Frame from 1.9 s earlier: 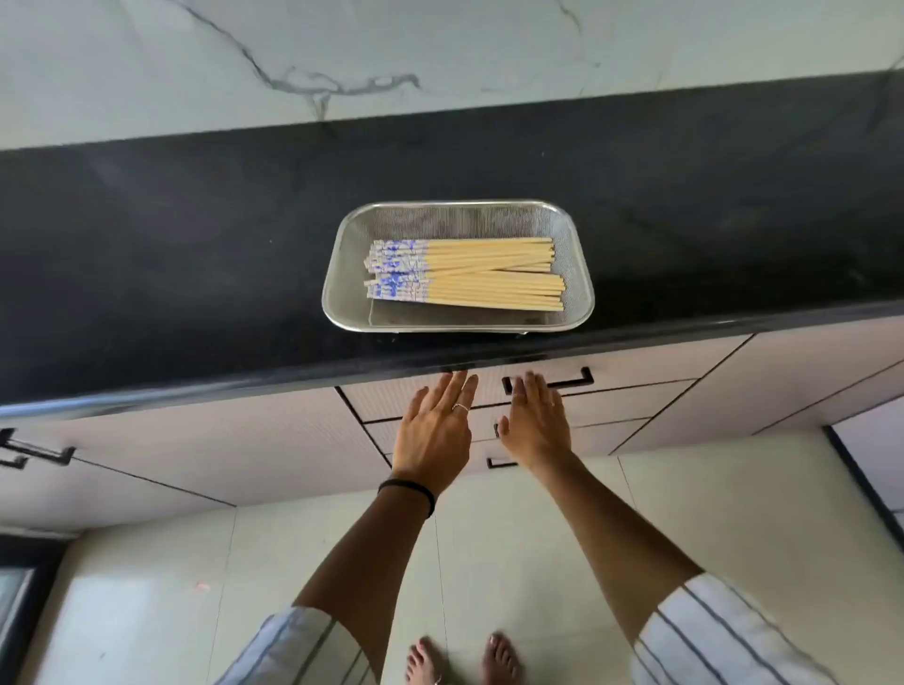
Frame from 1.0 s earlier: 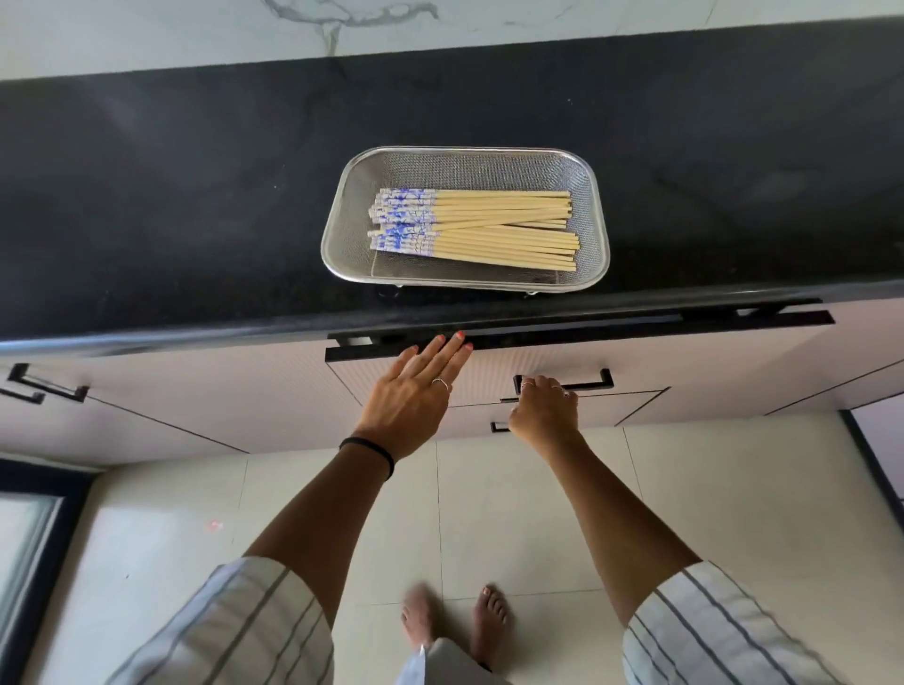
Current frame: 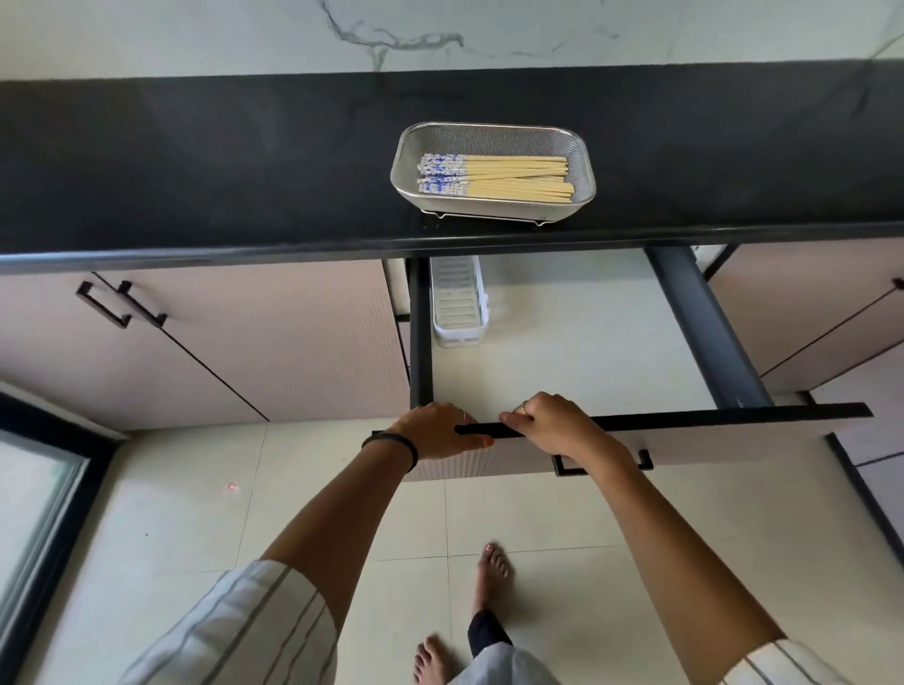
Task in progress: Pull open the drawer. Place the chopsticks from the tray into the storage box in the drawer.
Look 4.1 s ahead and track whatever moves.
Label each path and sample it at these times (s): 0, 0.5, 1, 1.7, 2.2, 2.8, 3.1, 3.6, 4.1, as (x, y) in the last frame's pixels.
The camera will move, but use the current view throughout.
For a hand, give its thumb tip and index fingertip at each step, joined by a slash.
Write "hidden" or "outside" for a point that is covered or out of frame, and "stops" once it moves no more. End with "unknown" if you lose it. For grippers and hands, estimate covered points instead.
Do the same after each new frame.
drawer with black handle: (579, 353) (583, 398) (580, 399) (591, 410) stops
bunch of blue-patterned wooden chopsticks: hidden hidden hidden hidden (492, 189) (496, 195) (498, 191) (528, 170) (475, 341)
left hand: (489, 437)/(474, 434) (502, 550)/(482, 531) (501, 557)/(481, 532) (457, 337)/(443, 312) (433, 225)/(391, 169) (443, 220)/(406, 171) (448, 228)/(402, 171) (440, 227)/(393, 171) (436, 230)/(397, 165)
right hand: (502, 414)/(542, 426) (513, 517)/(554, 535) (510, 525)/(525, 538) (510, 305)/(502, 310) (515, 200)/(508, 185) (515, 206)/(510, 189) (519, 197)/(513, 193) (539, 206)/(542, 216) (475, 354)/(473, 358)

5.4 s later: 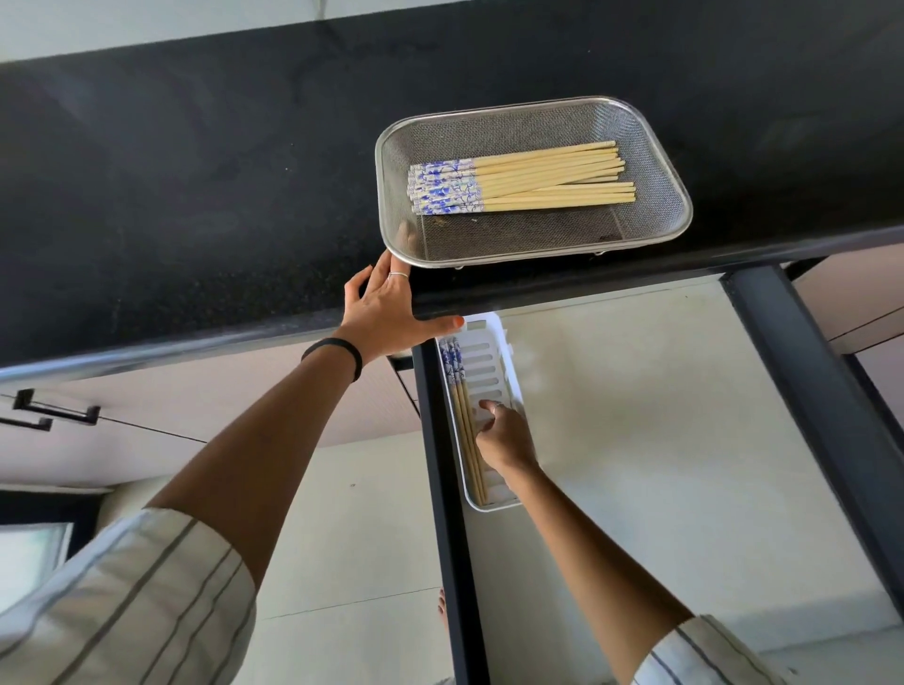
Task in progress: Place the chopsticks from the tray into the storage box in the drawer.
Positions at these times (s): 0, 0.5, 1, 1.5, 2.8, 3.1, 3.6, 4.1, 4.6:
bunch of blue-patterned wooden chopsticks: hidden hidden hidden hidden (511, 219) (523, 195) (567, 275) (532, 456) (493, 419)
left hand: (461, 317)/(414, 230) (462, 318)/(420, 228) (465, 298)/(414, 233) (457, 279)/(430, 230) (457, 280)/(433, 233) (456, 277)/(433, 236) (452, 273)/(436, 234) stops
right hand: (493, 432)/(482, 402) (489, 436)/(469, 406) (494, 399)/(476, 387) (565, 194)/(543, 191) (523, 238)/(524, 217) (540, 211)/(528, 209) (558, 285)/(548, 304) (519, 445)/(512, 452) (487, 418)/(485, 408)

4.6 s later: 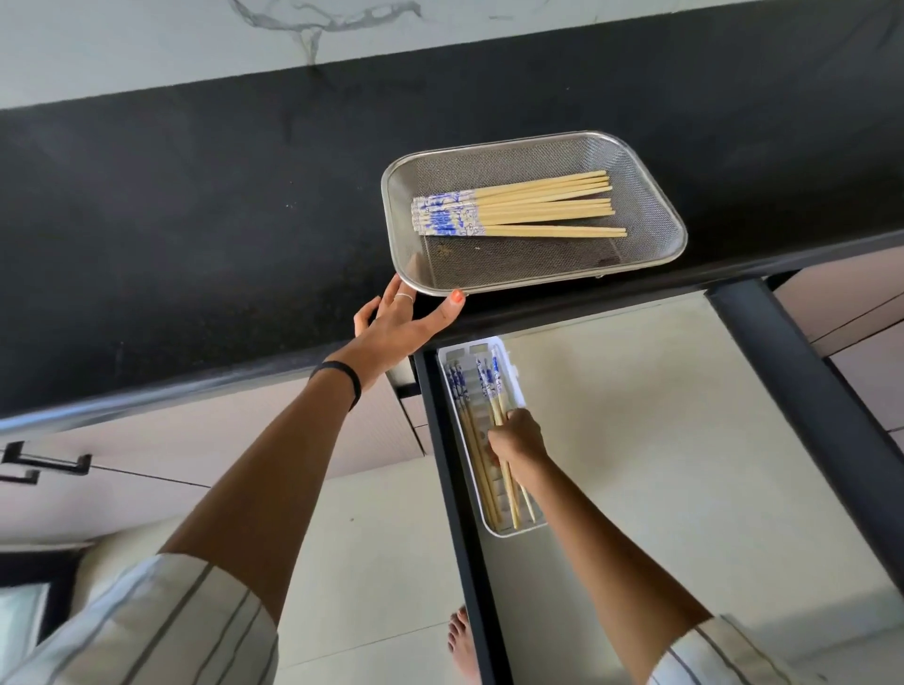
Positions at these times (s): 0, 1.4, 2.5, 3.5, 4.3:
bunch of blue-patterned wooden chopsticks: (506, 441) (485, 442) (479, 443) (490, 455) hidden
right hand: (497, 441)/(494, 431) (502, 460)/(491, 421) (489, 454)/(476, 426) (539, 321)/(517, 310) (560, 242)/(545, 211)

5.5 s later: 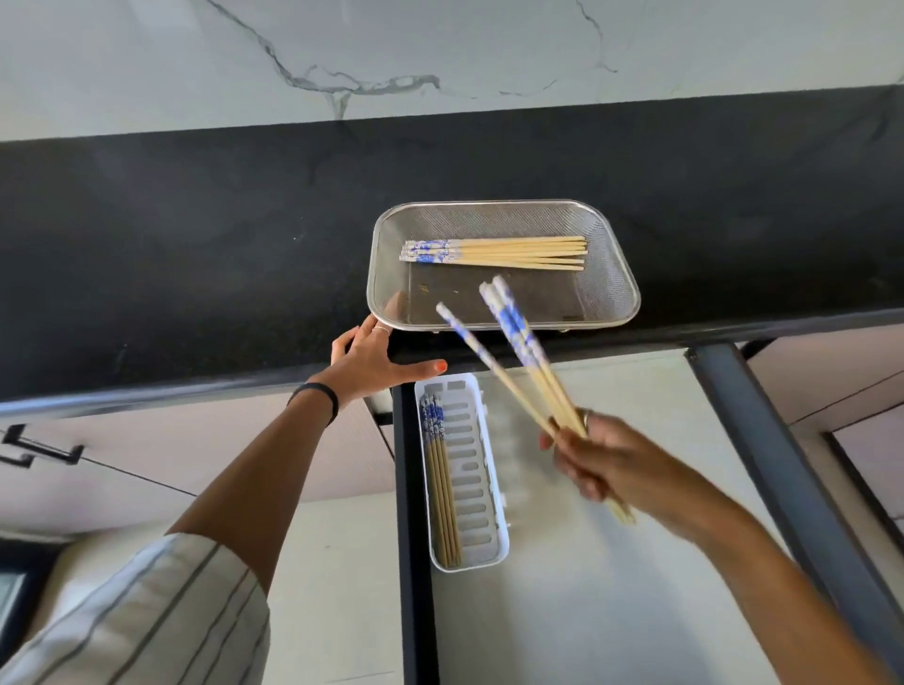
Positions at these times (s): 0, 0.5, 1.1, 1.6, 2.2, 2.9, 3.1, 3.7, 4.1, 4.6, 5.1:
bunch of blue-patterned wooden chopsticks: (548, 395) (479, 487) (456, 477) stops
right hand: (550, 434)/(542, 450) (474, 499)/(466, 505) (459, 499)/(465, 482) (474, 495)/(470, 463) (458, 503)/(466, 452) (456, 499)/(462, 454) (458, 507)/(456, 464) (451, 467)/(455, 424) (448, 484)/(448, 436) (452, 500)/(438, 462) (445, 513)/(429, 484)

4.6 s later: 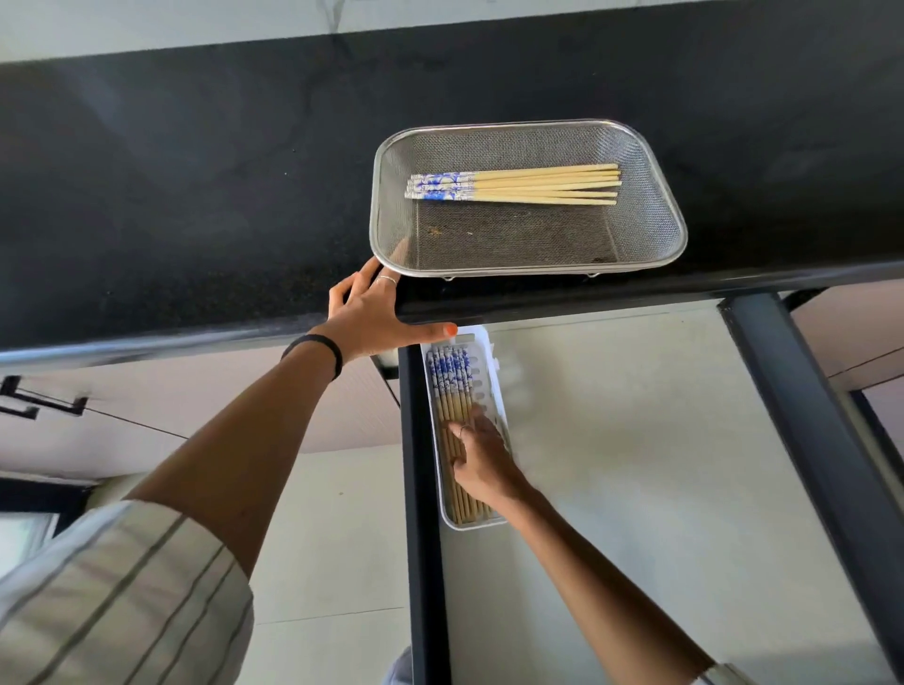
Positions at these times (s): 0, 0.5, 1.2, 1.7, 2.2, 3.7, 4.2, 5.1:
bunch of blue-patterned wooden chopsticks: hidden hidden hidden hidden (510, 192) (512, 322) (490, 452) (474, 428)
left hand: (452, 328)/(412, 236) (452, 326)/(412, 237) (455, 327)/(413, 244) (457, 325)/(415, 237) (456, 326)/(417, 238) (452, 323)/(420, 249) (450, 310)/(409, 239) (448, 303)/(411, 238)
right hand: (462, 457)/(447, 419) (454, 471)/(439, 440) (447, 432)/(449, 409) (539, 189)/(525, 180) (538, 216)/(527, 187) (521, 349)/(519, 369) (495, 463)/(491, 451) (481, 438)/(484, 384)

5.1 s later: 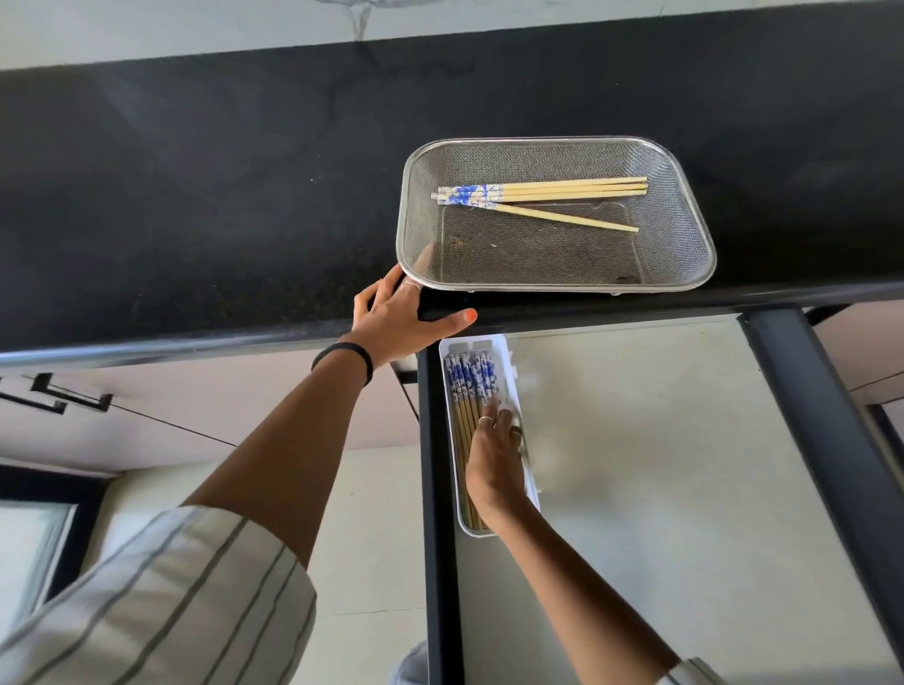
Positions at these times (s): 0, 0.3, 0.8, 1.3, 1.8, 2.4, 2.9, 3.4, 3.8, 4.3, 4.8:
right hand: (498, 445)/(501, 392) (504, 459)/(495, 406) (492, 461)/(488, 414) (492, 481)/(495, 432) (488, 481)/(501, 430) (476, 481)/(476, 432) (472, 495)/(492, 453) (488, 494)/(504, 444) (485, 380)/(481, 343) (564, 232)/(566, 175) (564, 224)/(553, 189)

